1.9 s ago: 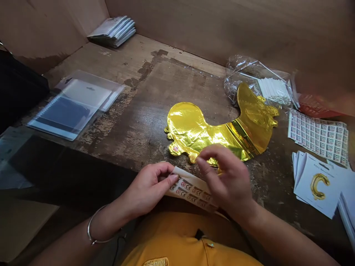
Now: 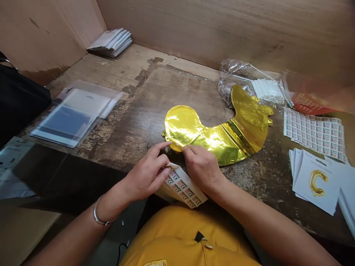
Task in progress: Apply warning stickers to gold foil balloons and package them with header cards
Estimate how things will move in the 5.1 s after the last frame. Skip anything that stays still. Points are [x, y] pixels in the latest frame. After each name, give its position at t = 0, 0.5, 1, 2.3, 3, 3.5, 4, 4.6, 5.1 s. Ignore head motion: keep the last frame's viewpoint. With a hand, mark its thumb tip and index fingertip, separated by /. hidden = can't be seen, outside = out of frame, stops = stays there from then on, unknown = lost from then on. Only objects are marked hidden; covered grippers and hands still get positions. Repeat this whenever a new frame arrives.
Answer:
warning sticker sheet: [182, 188] [186, 189] [183, 189] [186, 196] [206, 195] [221, 208] [212, 211] [198, 201] [201, 203]
gold foil C balloon: [222, 143] [227, 139] [230, 139] [250, 115] [252, 117] stops
left hand: [167, 168]/[168, 170] [181, 166]/[181, 165] [177, 163]/[175, 164] [184, 172]/[182, 174] [180, 176]/[174, 179] [215, 216]/[221, 194] [214, 223]/[208, 199] [161, 186]/[162, 185] [187, 196]/[175, 177]
right hand: [186, 152]/[183, 152] [188, 135]/[193, 146] [191, 131]/[194, 136] [266, 125]/[262, 121] [244, 193]/[240, 189] [233, 206]/[226, 202] [230, 204]/[226, 205] [234, 196]/[232, 198] [230, 197]/[229, 202]

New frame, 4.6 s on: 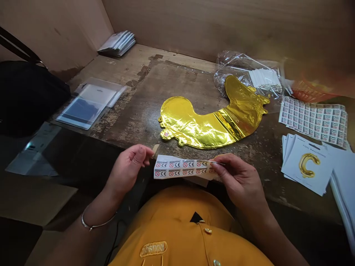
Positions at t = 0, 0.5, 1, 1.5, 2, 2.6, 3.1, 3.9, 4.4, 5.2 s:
warning sticker sheet: [183, 168] [184, 166] [191, 172] [184, 165] [187, 165] [188, 162] [188, 171] [174, 175] [172, 162] [167, 157]
left hand: [151, 148]/[155, 155] [171, 157]/[163, 145] [184, 163]/[183, 166] [168, 149]/[164, 157] [175, 156]/[172, 144] [179, 152]/[178, 139] [189, 162]/[188, 165] [189, 162]/[187, 168] [171, 153]/[172, 156] [166, 147]/[167, 151]
right hand: [213, 163]/[212, 165] [210, 164]/[209, 169] [206, 165]/[205, 168] [207, 161]/[206, 163] [208, 160]/[205, 164] [204, 160]/[201, 163] [198, 161]/[197, 159] [196, 165]/[187, 162] [195, 130]/[195, 131] [174, 126]/[174, 130]

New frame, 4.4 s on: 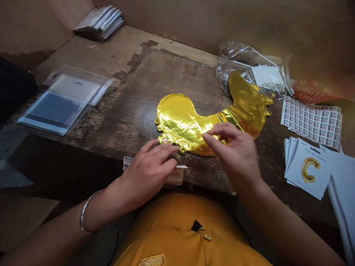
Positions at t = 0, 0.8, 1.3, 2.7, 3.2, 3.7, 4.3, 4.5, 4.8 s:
warning sticker sheet: [173, 175] [167, 169] [166, 168] [164, 172] [169, 171] [184, 173] [167, 185] stops
gold foil C balloon: [208, 129] [211, 132] [212, 132] [217, 126] [247, 95] [248, 105] stops
left hand: [172, 165]/[172, 168] [165, 157]/[165, 160] [164, 155]/[166, 158] [174, 153]/[173, 156] [173, 152]/[172, 158] [181, 159]/[180, 162] [180, 170]/[176, 174] stops
right hand: [200, 138]/[201, 140] [173, 130]/[173, 135] [180, 128]/[183, 122] [185, 134]/[191, 123] [257, 102]/[256, 104] [201, 151]/[199, 140] [187, 165]/[183, 158] [186, 167]/[181, 161] [187, 169]/[181, 163]

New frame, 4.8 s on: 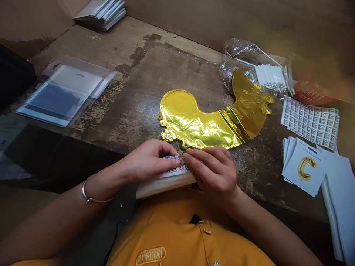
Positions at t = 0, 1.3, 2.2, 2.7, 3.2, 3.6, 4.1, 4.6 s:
warning sticker sheet: [168, 179] [170, 163] [168, 165] [166, 163] [173, 164] [172, 165] [183, 169] [174, 168]
gold foil C balloon: [212, 129] [215, 129] [214, 127] [219, 126] [220, 126] [243, 98] [250, 103] [250, 103]
left hand: [186, 162]/[180, 168] [165, 152]/[166, 154] [162, 153]/[163, 155] [160, 150]/[158, 153] [172, 150]/[171, 154] [172, 150]/[170, 154] [179, 155]/[178, 158] [175, 165]/[172, 162]
right hand: [189, 164]/[184, 158] [178, 126]/[178, 131] [177, 136]/[171, 132] [180, 128]/[184, 135] [182, 131]/[183, 128] [253, 98]/[256, 102] [198, 146]/[197, 138] [191, 156]/[189, 161]

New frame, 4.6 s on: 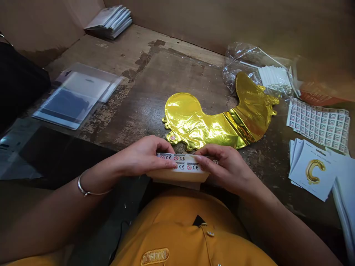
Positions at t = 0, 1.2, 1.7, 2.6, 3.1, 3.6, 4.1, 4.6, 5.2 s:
warning sticker sheet: [179, 169] [171, 175] [169, 174] [175, 165] [175, 165] [174, 166] [170, 167] [172, 165] [162, 175]
left hand: [179, 166]/[176, 164] [185, 163]/[180, 169] [183, 162]/[178, 167] [164, 151]/[167, 155] [166, 151]/[167, 155] [166, 151]/[168, 154] [162, 152]/[163, 156] [160, 151]/[162, 154] [174, 152]/[170, 156]
right hand: [195, 158]/[193, 163] [189, 163]/[183, 157] [187, 165]/[179, 163] [184, 130]/[184, 134] [182, 130]/[182, 134] [190, 129]/[191, 124] [177, 142]/[176, 135] [181, 134]/[183, 139] [184, 119]/[192, 130]

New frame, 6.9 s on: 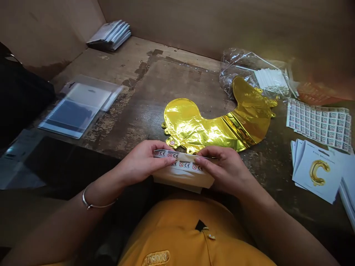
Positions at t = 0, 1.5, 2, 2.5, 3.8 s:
warning sticker sheet: [183, 171] [172, 172] [178, 174] [178, 173] [178, 168]
left hand: [179, 161]/[176, 158] [177, 156]/[178, 161] [170, 153]/[173, 155] [166, 154]/[175, 150] [166, 150]/[168, 150]
right hand: [195, 157]/[197, 164] [185, 163]/[181, 163] [181, 132]/[183, 137] [180, 135]/[182, 141] [186, 138]/[185, 142]

